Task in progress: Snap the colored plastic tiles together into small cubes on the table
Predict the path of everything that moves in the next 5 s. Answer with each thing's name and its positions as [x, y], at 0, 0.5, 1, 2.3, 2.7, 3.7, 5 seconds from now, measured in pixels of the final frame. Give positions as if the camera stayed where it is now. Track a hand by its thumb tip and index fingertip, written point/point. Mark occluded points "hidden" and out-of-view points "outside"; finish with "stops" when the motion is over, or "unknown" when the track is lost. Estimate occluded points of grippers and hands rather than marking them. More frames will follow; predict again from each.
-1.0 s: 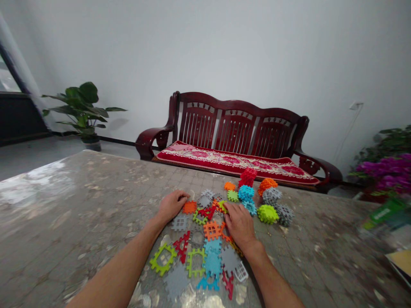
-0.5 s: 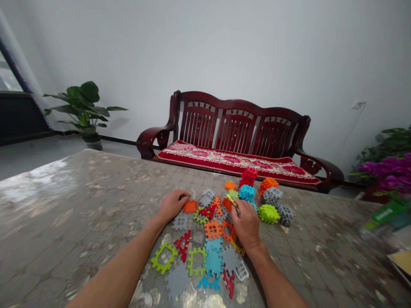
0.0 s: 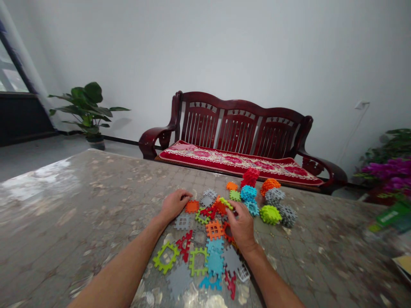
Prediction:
solid orange square tile: [192, 206] [192, 206] [192, 206] [192, 205] [193, 205] [194, 207] [211, 211]
solid orange square tile: [220, 208] [220, 208] [214, 220] [206, 224] [205, 222] [210, 222] [221, 214]
left hand: [187, 198]/[191, 197] [187, 198]/[191, 197] [187, 198]/[191, 197] [189, 212]/[196, 201] [192, 211]/[195, 203] [194, 218]/[199, 203] [212, 226]/[216, 205]
right hand: [228, 209]/[225, 202] [229, 212]/[224, 203] [219, 220]/[217, 214] [217, 224]/[211, 217] [211, 227]/[209, 215] [215, 222]/[210, 211] [221, 211]/[217, 204]

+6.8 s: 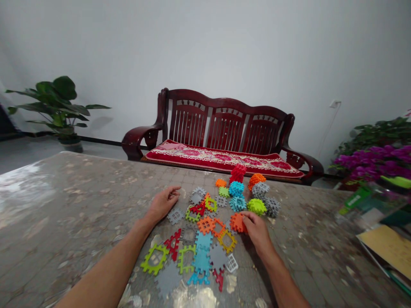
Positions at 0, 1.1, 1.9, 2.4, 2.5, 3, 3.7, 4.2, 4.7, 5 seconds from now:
orange four-pane window tile: [205, 225] [205, 225] [205, 225] [205, 225] [205, 225] [201, 228] [205, 222] [213, 209] [211, 207] [210, 210]
left hand: [178, 197]/[181, 189] [179, 198]/[182, 193] [179, 198]/[182, 195] [176, 195]/[177, 191] [176, 197]/[178, 193] [174, 198]/[174, 194] [174, 200]/[177, 197] stops
right hand: [244, 217]/[239, 215] [243, 222]/[245, 209] [241, 222]/[241, 209] [219, 229]/[215, 218] [218, 229]/[215, 219] [203, 233]/[200, 219] [213, 229]/[206, 210] [216, 217]/[216, 203] [214, 215]/[217, 201] [213, 217]/[213, 202]

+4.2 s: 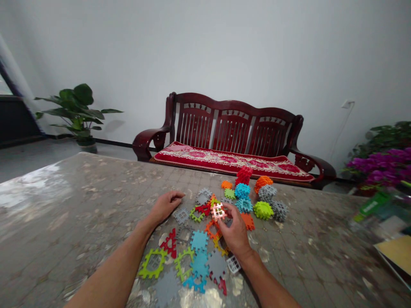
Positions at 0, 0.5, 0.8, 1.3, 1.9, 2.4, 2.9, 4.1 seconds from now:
orange four-pane window tile: [218, 210] [217, 208] [216, 211] [215, 214] [221, 193] [221, 182] [223, 183] [226, 184]
right hand: [222, 219]/[222, 205] [219, 216]/[222, 202] [219, 218]/[219, 203] [217, 219]/[216, 202] [221, 199]/[225, 184] [222, 185]/[223, 177] [223, 185]/[225, 181] [245, 193]/[246, 182]

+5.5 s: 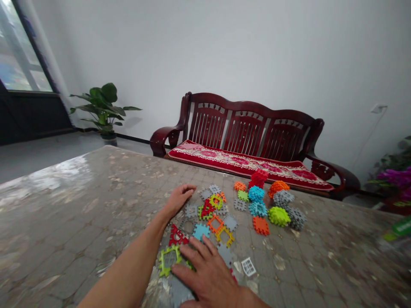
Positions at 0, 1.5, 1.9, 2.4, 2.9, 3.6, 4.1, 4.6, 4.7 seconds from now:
solid gray square tile: [230, 222] hidden hidden [233, 217] [238, 211] [235, 213] stops
lime green square frame tile: [170, 260] [179, 222] stops
solid gray square tile: [180, 291] [182, 238] stops
red triangle tile: [177, 237] [185, 207] stops
solid gray square tile: [224, 255] [222, 221] stops
light blue square tile: [201, 232] [208, 205] stops
orange square frame tile: [215, 224] [223, 209] stops
yellow square frame tile: [224, 236] [234, 218] stops
right hand: outside/[173, 269] [238, 220]/[228, 211] [236, 222]/[227, 213] [233, 225]/[227, 213] [242, 210]/[237, 204] [237, 216]/[234, 205] [234, 222]/[234, 205] stops

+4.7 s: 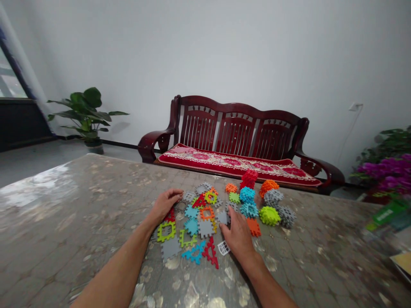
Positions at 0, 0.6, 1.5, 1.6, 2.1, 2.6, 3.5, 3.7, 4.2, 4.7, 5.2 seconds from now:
solid gray square tile: [223, 217] [221, 219] [220, 221] [221, 219] [272, 199] [295, 230] [286, 234] stops
left hand: [184, 196]/[183, 193] [184, 196]/[183, 193] [183, 196]/[183, 193] [183, 196]/[183, 193] [183, 196]/[183, 193] [183, 196]/[183, 194] [186, 198]/[187, 195] [188, 200]/[191, 196] [183, 200]/[185, 191] [186, 205]/[190, 199] [186, 205]/[190, 199]
right hand: [224, 223]/[227, 206] [223, 224]/[224, 207] [223, 227]/[225, 204] [223, 225]/[226, 202] [268, 201]/[285, 187] [293, 229]/[308, 220] [232, 220]/[226, 209] [218, 210]/[212, 200] [200, 193]/[198, 183] [203, 189]/[202, 189] [217, 209]/[218, 202]

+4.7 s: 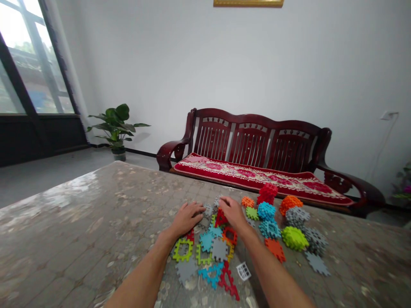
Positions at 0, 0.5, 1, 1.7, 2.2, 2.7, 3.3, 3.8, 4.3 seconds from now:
gray toothed tile: hidden [236, 224] [231, 229] [227, 230] [231, 229] [232, 230] [231, 230] [249, 222] [247, 223]
right hand: [220, 202]/[218, 202] [236, 225]/[236, 217] [231, 238]/[233, 219] [227, 238]/[229, 223] [241, 232]/[239, 219] [252, 238]/[241, 230] [236, 239]/[235, 223] [252, 229]/[258, 213] [248, 229]/[248, 218]

